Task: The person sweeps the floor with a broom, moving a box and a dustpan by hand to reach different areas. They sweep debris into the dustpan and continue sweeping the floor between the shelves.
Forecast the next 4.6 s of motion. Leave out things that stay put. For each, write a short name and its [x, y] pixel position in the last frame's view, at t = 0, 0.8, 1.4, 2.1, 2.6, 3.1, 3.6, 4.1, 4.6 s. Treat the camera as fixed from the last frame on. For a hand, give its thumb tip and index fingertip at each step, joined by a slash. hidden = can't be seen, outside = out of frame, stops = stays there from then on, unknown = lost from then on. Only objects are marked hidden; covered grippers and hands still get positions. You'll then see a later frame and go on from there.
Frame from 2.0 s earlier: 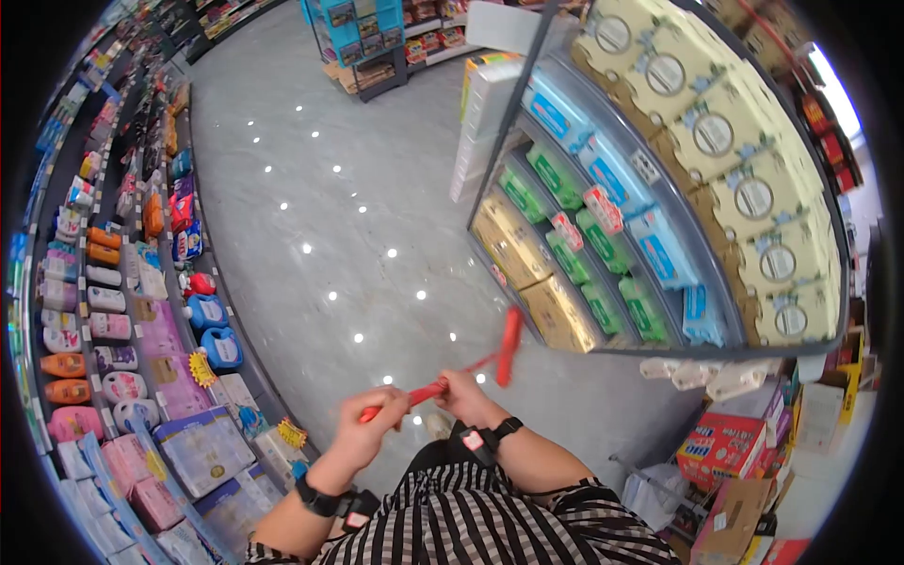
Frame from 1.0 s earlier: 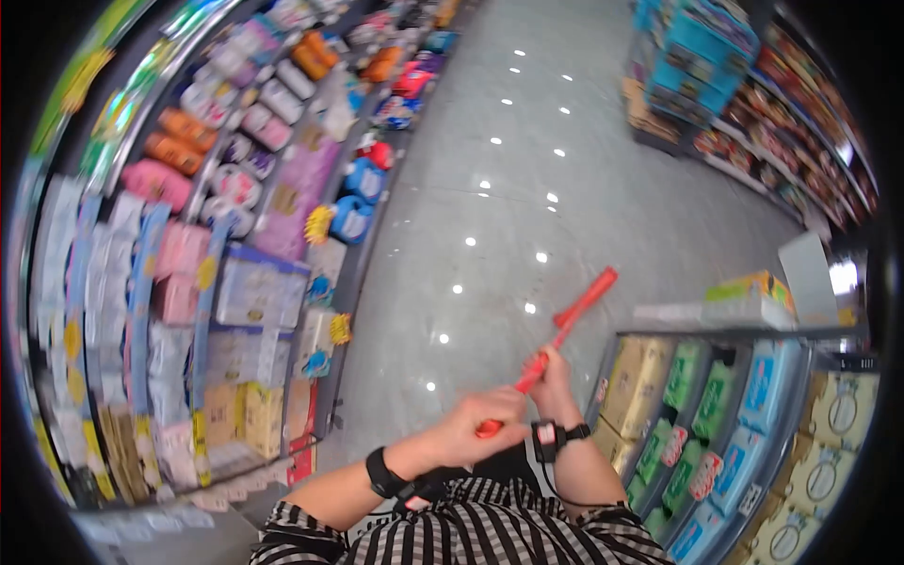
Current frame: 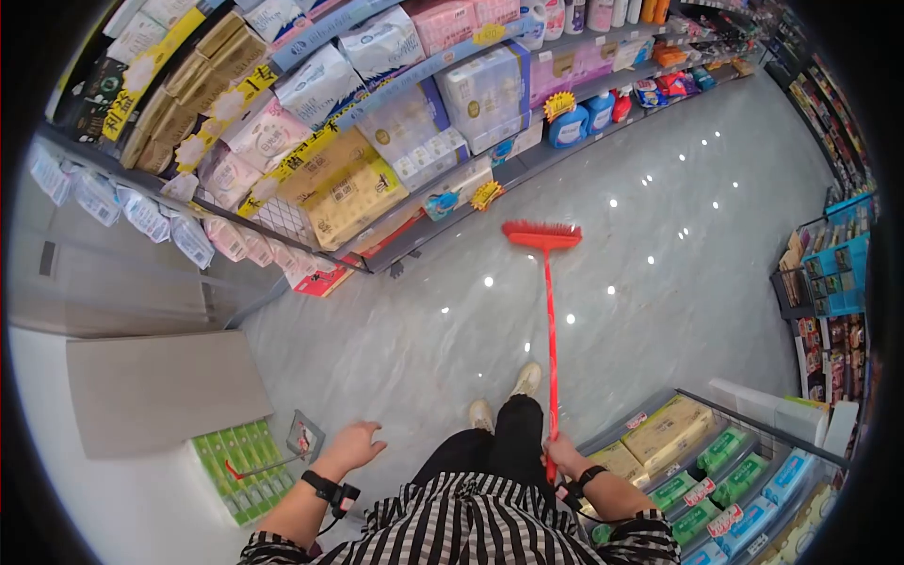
red broom: [551, 318] [520, 312] [482, 291] [505, 297] [517, 281] [490, 307] [479, 303] [463, 320] [479, 325]
left hand: [386, 445]/[380, 428] [428, 363]/[425, 361] [435, 321]/[433, 319] [404, 314]/[401, 313] [420, 324]/[417, 323] [420, 318]/[417, 316] [420, 325]/[416, 324] [418, 328]/[415, 327] [400, 331]/[397, 331]
right hand: [543, 442]/[545, 440] [561, 405]/[564, 404] [539, 361]/[542, 359] [536, 367]/[540, 368] [524, 331]/[527, 331] [537, 365]/[541, 364] [520, 355]/[523, 352] [514, 355]/[514, 353] [537, 361]/[540, 359]

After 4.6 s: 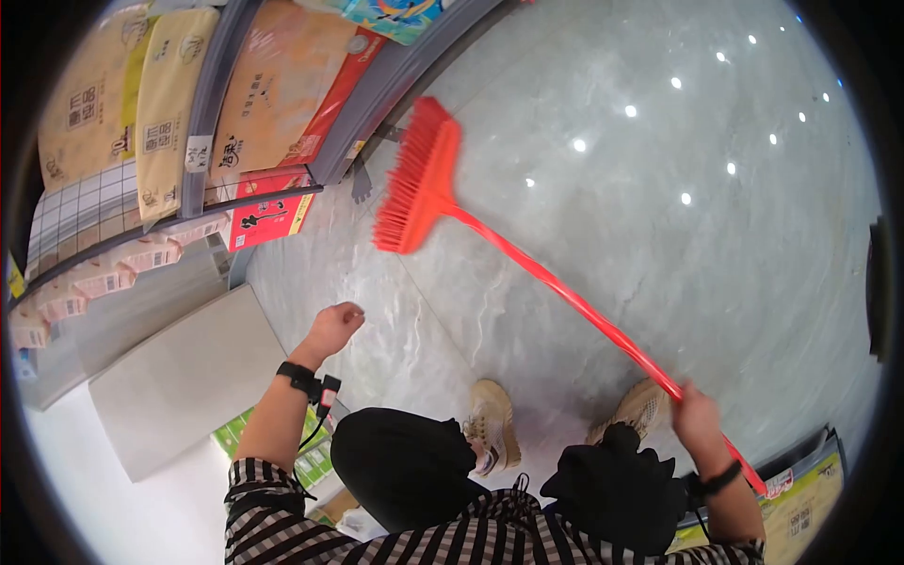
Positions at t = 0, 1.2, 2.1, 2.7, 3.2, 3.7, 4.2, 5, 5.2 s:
red broom: [554, 282] [565, 231] [559, 241] [480, 284] [654, 235] [687, 251] [722, 271] [696, 227] [681, 245]
small gray notched bracket: [360, 184] [360, 184] [360, 184] [360, 184] [360, 184] [360, 184] [361, 183] [376, 152] [376, 152]
left hand: [362, 320]/[360, 316] [363, 364]/[362, 359] [352, 355]/[350, 351] [370, 324]/[368, 319] [366, 315]/[364, 312] [369, 214]/[353, 211] [380, 199]/[360, 195] [392, 196]/[370, 190] [389, 193]/[367, 185]
right hand: [676, 397]/[684, 394] [700, 342]/[716, 339] [685, 340]/[702, 339] [592, 331]/[610, 322] [765, 404]/[775, 408] unknown

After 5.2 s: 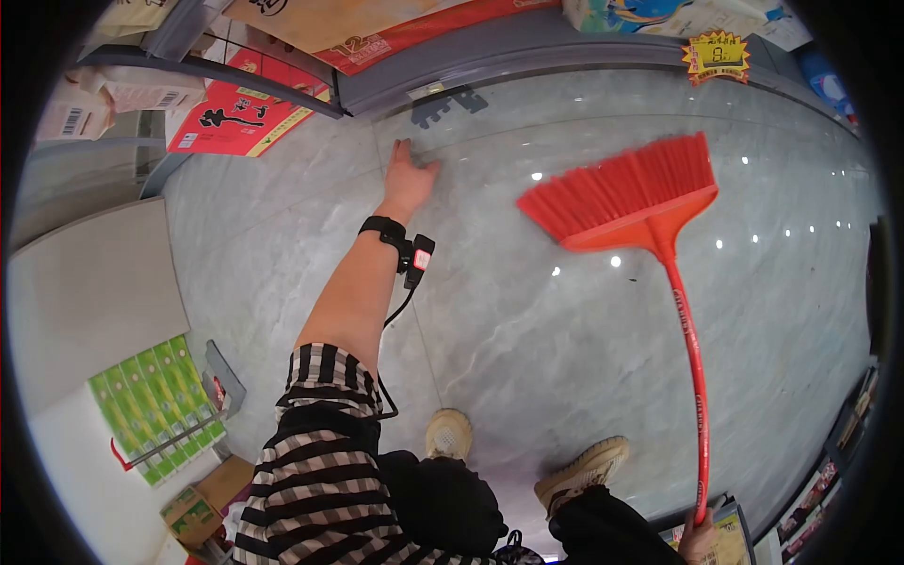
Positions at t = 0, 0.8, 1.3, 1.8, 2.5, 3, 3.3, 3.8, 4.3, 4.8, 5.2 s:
red broom: [691, 339] [622, 361] [546, 277] [562, 338] [629, 342] [442, 301] [523, 305] [436, 340] [585, 431] hidden outside
left hand: [436, 164]/[405, 140] [399, 217]/[388, 206] [335, 347]/[327, 333] [345, 386]/[342, 378] [355, 449]/[353, 447] [347, 431]/[348, 430] [359, 459]/[361, 461] [364, 451]/[367, 453] [329, 543]/[335, 543] outside unknown
right hand: [690, 514]/[694, 520] [681, 508]/[687, 506] [648, 356]/[667, 356] [682, 433]/[701, 432] [726, 482]/[736, 484] [499, 320]/[490, 296] [685, 400]/[681, 367] [633, 401]/[609, 372] [738, 551]/[737, 523] unknown

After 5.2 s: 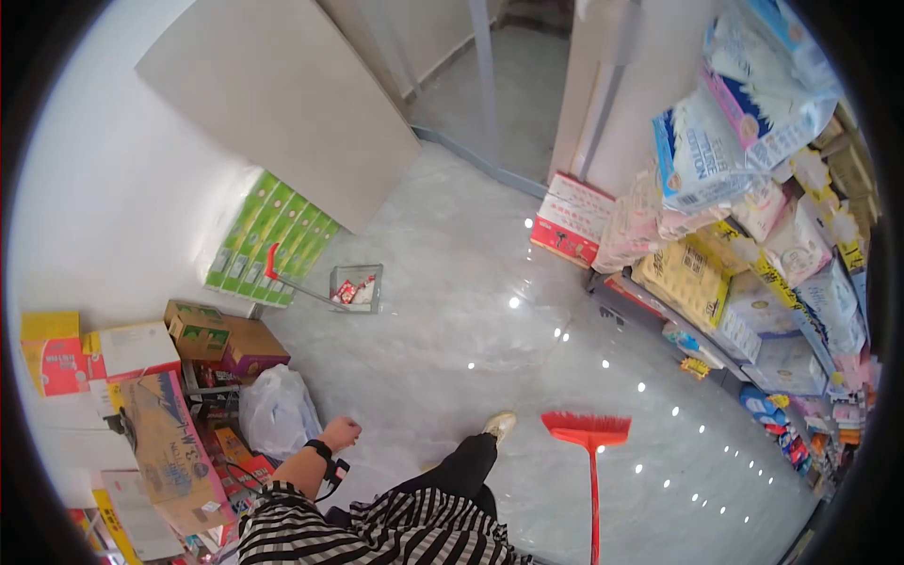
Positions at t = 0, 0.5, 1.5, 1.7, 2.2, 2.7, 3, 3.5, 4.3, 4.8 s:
red broom: [583, 497] [506, 465] [396, 253] [379, 240] [394, 265] [469, 310] [376, 260] [424, 284] [401, 263] [462, 317]
gray long-handled dustpan: [355, 290] [355, 290] [338, 294] [341, 288] [315, 315] [314, 346] [320, 338] [322, 320] [319, 334] [327, 329]

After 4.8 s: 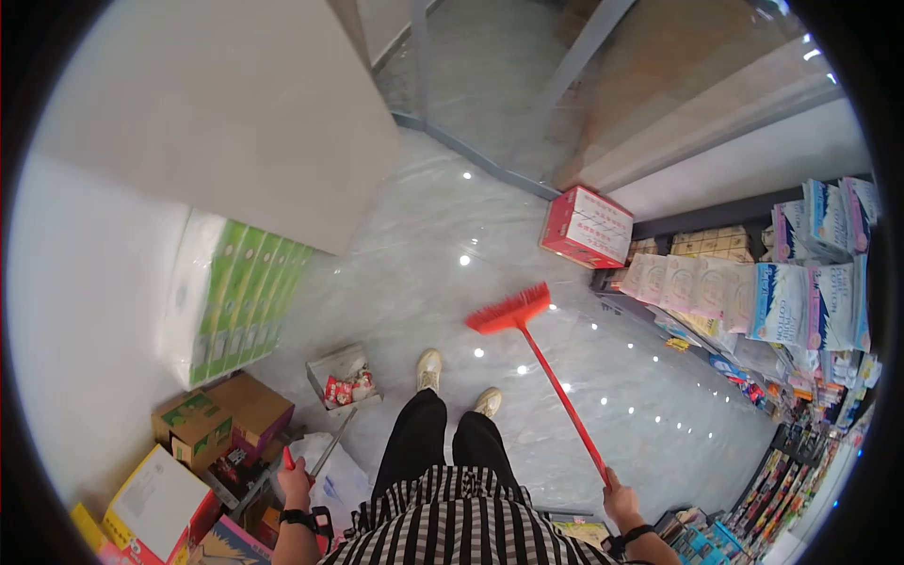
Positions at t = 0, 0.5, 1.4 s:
red broom: [558, 388] [541, 302] [587, 450]
gray long-handled dustpan: [343, 380] [372, 381] [412, 406]
left hand: [301, 458]/[303, 468] [296, 461]/[296, 470] [330, 451]/[328, 461]
right hand: [606, 490]/[611, 468] [574, 382]/[574, 364] [599, 518]/[601, 502]

